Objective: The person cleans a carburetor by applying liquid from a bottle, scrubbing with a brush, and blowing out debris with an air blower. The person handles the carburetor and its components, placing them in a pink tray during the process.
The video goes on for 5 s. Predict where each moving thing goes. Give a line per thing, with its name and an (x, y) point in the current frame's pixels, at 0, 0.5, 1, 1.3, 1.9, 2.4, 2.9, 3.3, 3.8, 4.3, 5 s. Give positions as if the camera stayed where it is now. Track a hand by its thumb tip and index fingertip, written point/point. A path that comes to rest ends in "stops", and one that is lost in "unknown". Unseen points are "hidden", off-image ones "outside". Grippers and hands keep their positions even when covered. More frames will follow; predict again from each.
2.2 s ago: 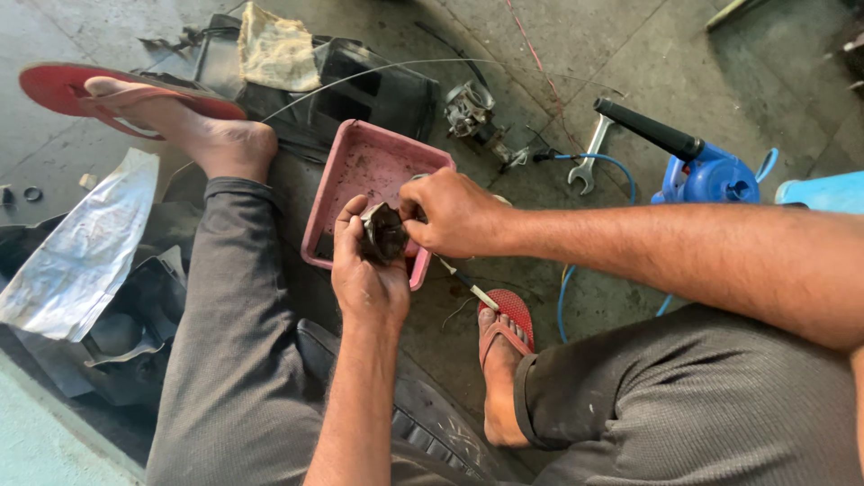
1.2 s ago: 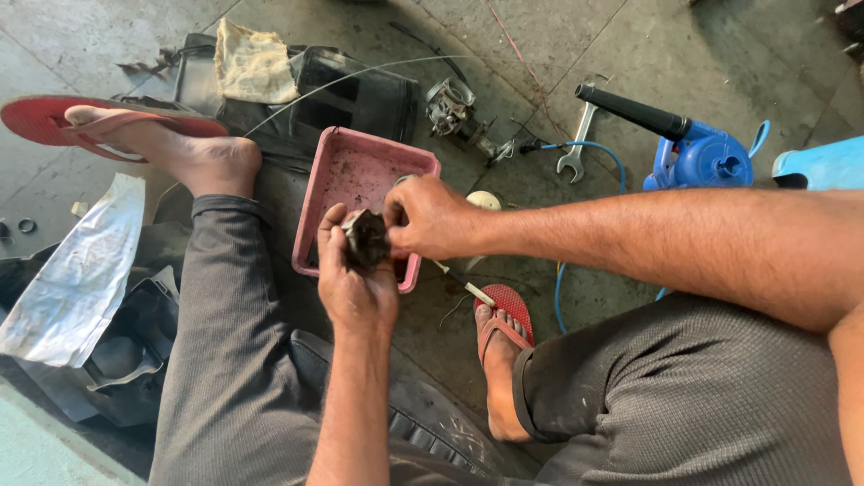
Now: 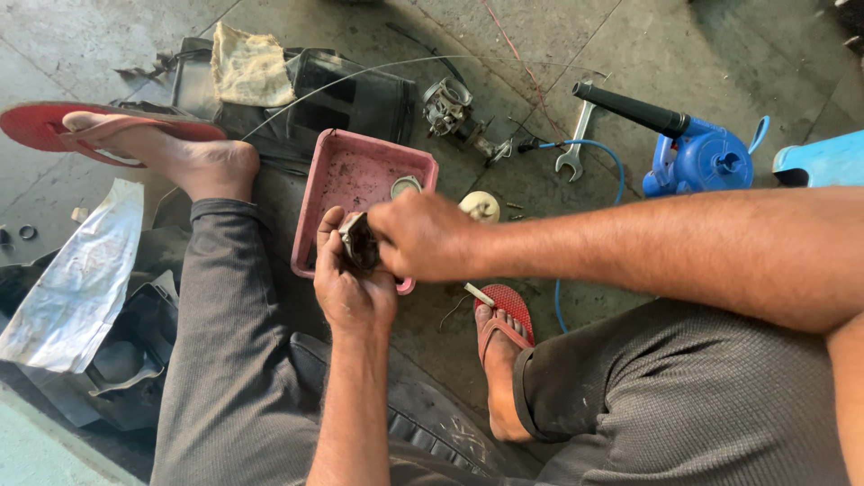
metal carburetor float bowl: (358, 243) (363, 236) (382, 203) (380, 201) (364, 201) (371, 199) (356, 207) (352, 218) (343, 232) stops
thin bent metal wire: hidden hidden hidden hidden hidden hidden (410, 139) (436, 159) (468, 182) hidden hidden
left hand: (333, 235)/(334, 213) (343, 239)/(337, 205) (384, 215)/(373, 191) (370, 211)/(370, 183) (349, 211)/(358, 177) (357, 207)/(365, 178) (332, 215)/(355, 187) (332, 224)/(354, 189) (317, 247)/(336, 201) (315, 247)/(329, 203) (318, 256)/(327, 213)
right hand: (385, 246)/(389, 238) (391, 237)/(395, 229) (404, 213)/(405, 213) (409, 198)/(413, 193) (387, 210)/(388, 202) (380, 193)/(387, 183) (388, 203)/(390, 194) (373, 228)/(376, 215) (366, 227)/(373, 216) (362, 221)/(369, 212) (361, 259)/(366, 251)

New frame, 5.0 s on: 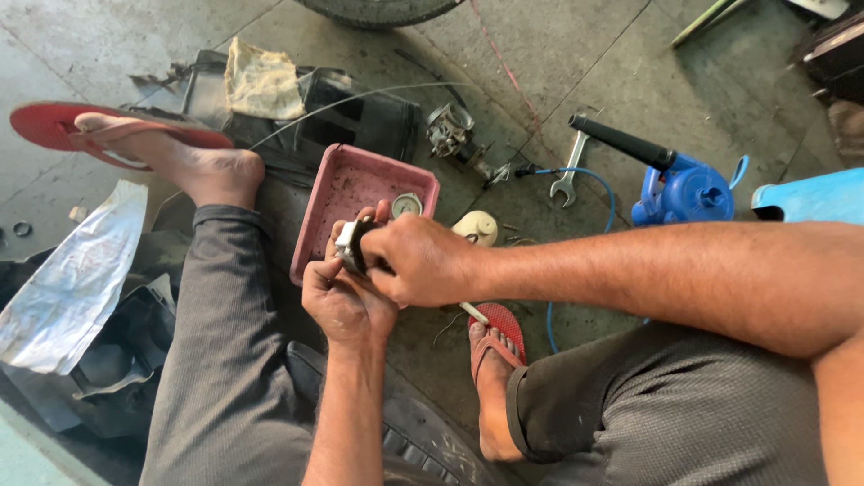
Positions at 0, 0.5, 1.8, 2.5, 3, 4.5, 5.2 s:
thin bent metal wire: hidden hidden hidden hidden (484, 203) (479, 188) (477, 180)
left hand: (334, 264)/(344, 224) (331, 263)/(344, 220) (337, 263)/(352, 222) (340, 255)/(362, 223) (335, 246)/(364, 224) (339, 239)/(357, 214) (340, 239)/(361, 212)
right hand: (377, 269)/(382, 262) (379, 251)/(381, 246) (378, 250)/(388, 242) (391, 247)/(399, 239) (400, 250)/(407, 240) (407, 255)/(409, 239) (410, 252)/(411, 242)

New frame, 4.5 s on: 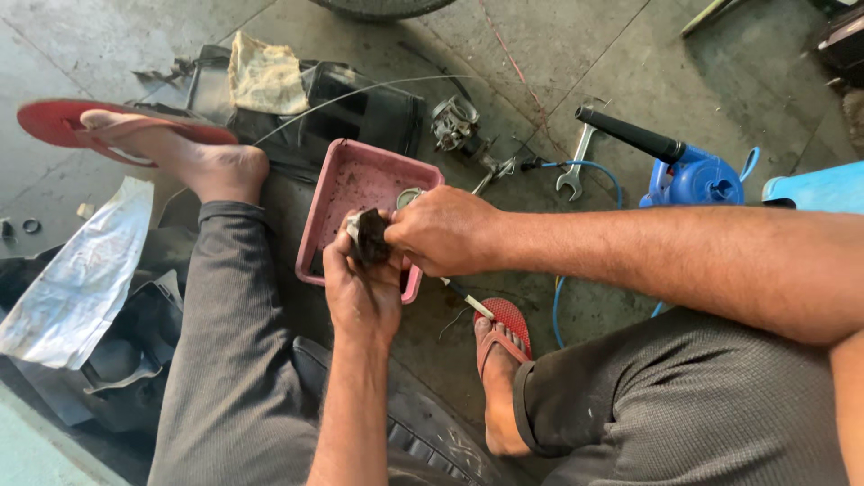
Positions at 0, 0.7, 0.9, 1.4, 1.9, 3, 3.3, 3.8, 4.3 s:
metal carburetor float bowl: (367, 236) (368, 231) (370, 233) (367, 234) (363, 235) (350, 240) (362, 235) (357, 229) (346, 234)
thin bent metal wire: (483, 182) (484, 174) (484, 164) (476, 163) (474, 163) (390, 226) (398, 221) (419, 204) (507, 291)
left hand: (343, 234)/(361, 210) (345, 234)/(365, 207) (343, 233)/(361, 207) (340, 241)/(356, 206) (335, 242)/(352, 207) (319, 244)/(336, 203) (333, 243)/(345, 205) (363, 225)/(345, 207) (367, 245)/(331, 213)
right hand: (411, 250)/(414, 234) (415, 247)/(416, 237) (413, 247)/(410, 236) (409, 250)/(412, 232) (402, 237)/(405, 229) (409, 230)/(396, 221) (397, 234)/(396, 223) (424, 207)/(422, 196) (518, 291)/(512, 290)

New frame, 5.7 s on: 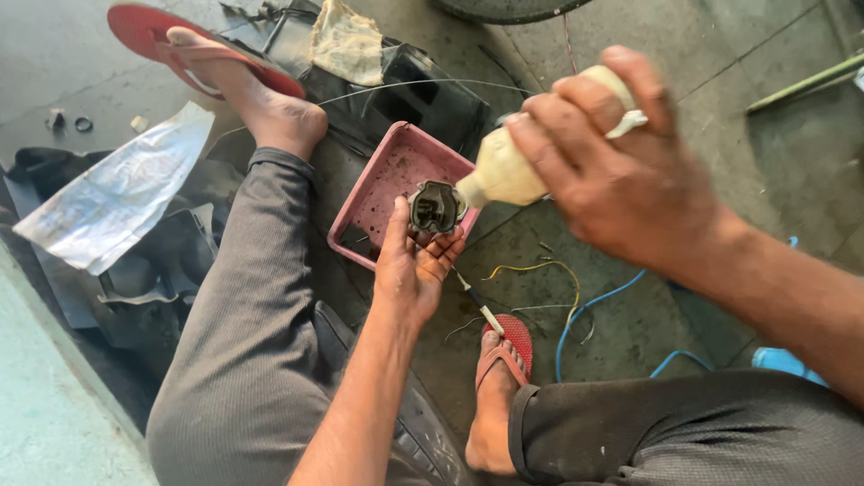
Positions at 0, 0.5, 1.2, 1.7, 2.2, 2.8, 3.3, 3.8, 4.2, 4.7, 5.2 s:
metal carburetor float bowl: (435, 208) (428, 203) (435, 214) (432, 223) (424, 228) (412, 225) (412, 222) (416, 225) (413, 226) (414, 221) (448, 224)
cream plastic bottle: (533, 151) (479, 158) (462, 163) (466, 172) (467, 176) (476, 175) (489, 171) (488, 184) (488, 177) (496, 178) (590, 218)
left hand: (395, 203)/(434, 209) (388, 200)/(430, 209) (398, 203)/(441, 214) (397, 205)/(438, 220) (389, 206)/(429, 223) (379, 206)/(411, 215) (380, 205)/(408, 210) (383, 207)/(421, 220) (384, 209)/(420, 216) (383, 210)/(418, 208) (464, 244)/(449, 169)
right hand: (553, 164)/(525, 122) (485, 178)/(452, 146) (475, 186)/(444, 157) (470, 204)/(437, 175) (467, 212)/(445, 186) (472, 200)/(462, 168) (470, 202)/(479, 183) (478, 217)/(485, 199) (476, 204)/(484, 183) (486, 204)/(483, 178) (593, 223)/(594, 192)

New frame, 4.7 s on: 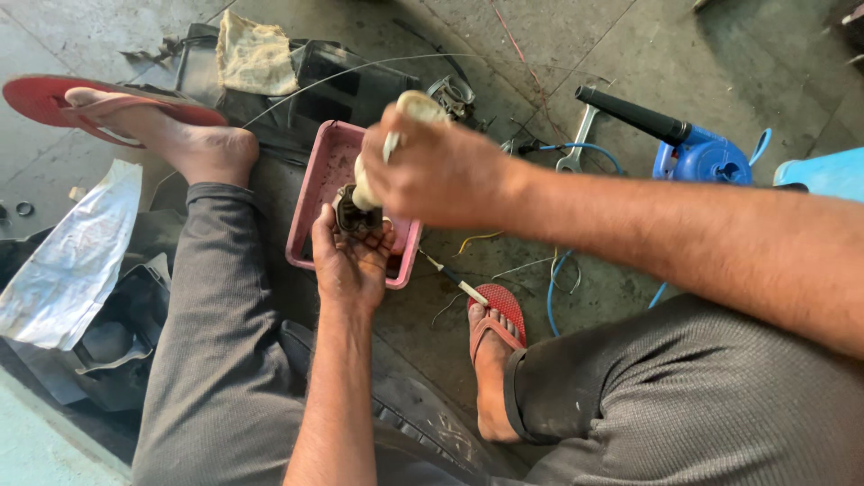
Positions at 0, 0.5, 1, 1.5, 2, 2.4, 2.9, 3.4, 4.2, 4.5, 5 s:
metal carburetor float bowl: (356, 211) (357, 205) (337, 225) (371, 211) (428, 249) (379, 247) (331, 257) (358, 292) (399, 305) (411, 309) (397, 322)
cream plastic bottle: (396, 146) (528, 160) (539, 277) (514, 277) (555, 328) (589, 371) (634, 428) hidden hidden hidden hidden
blue electric air blower: (705, 161) (705, 161) (705, 161) (705, 161) (705, 161) (705, 161) (705, 161) (705, 161) (676, 215) (678, 218) (682, 219)
left hand: (321, 208)/(357, 197) (384, 220)/(339, 149) (367, 223)/(342, 173) (324, 198)/(367, 187) (385, 235)/(447, 201) (334, 234)/(386, 209) (308, 245)/(341, 236) (343, 263)/(364, 269) (385, 279)/(392, 283) (401, 281)/(411, 280) (397, 281)/(406, 280)
right hand: (399, 175)/(387, 149) (533, 165)/(528, 134) (544, 240)/(541, 229) (506, 303)/(521, 240) (603, 374)/(601, 318) (604, 385)/(610, 354) (664, 304)/(673, 287) (722, 144)/(764, 130) (706, 209)/(688, 212) (725, 207)/(706, 211) (705, 218)/(682, 223)

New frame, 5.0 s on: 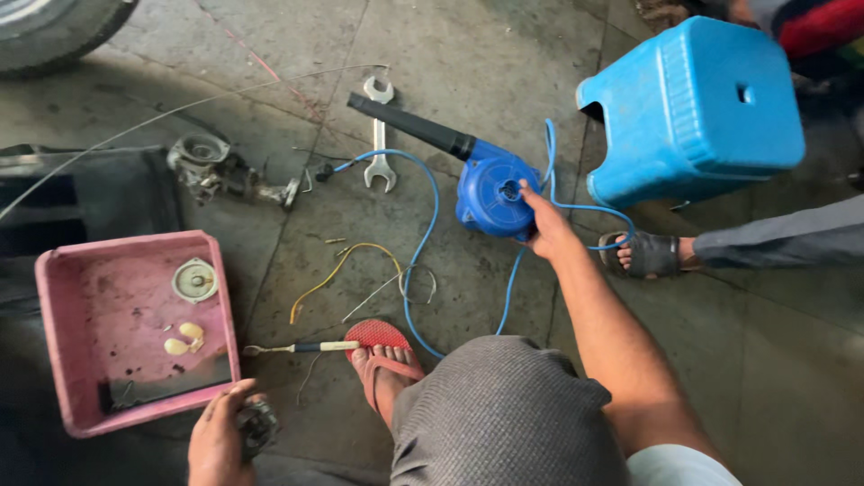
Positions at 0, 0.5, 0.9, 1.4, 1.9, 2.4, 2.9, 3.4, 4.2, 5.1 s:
metal carburetor float bowl: (254, 425) (306, 342) (198, 365) (26, 402) outside outside outside outside outside outside
blue electric air blower: (497, 192) (426, 238) (317, 309) (232, 470) (308, 343) (100, 469) outside outside outside outside
left hand: (235, 382)/(251, 372) (282, 285)/(279, 252) (198, 271)/(226, 254) (86, 393)/(135, 331) outside outside outside outside outside outside
right hand: (520, 178)/(508, 187) (460, 267)/(465, 237) (425, 330)/(387, 303) (313, 358)/(263, 308) (323, 304)/(318, 272) (126, 414)/(154, 360) outside/(63, 420) outside/(43, 430) (44, 465)/(89, 406) (9, 474)/(60, 407)

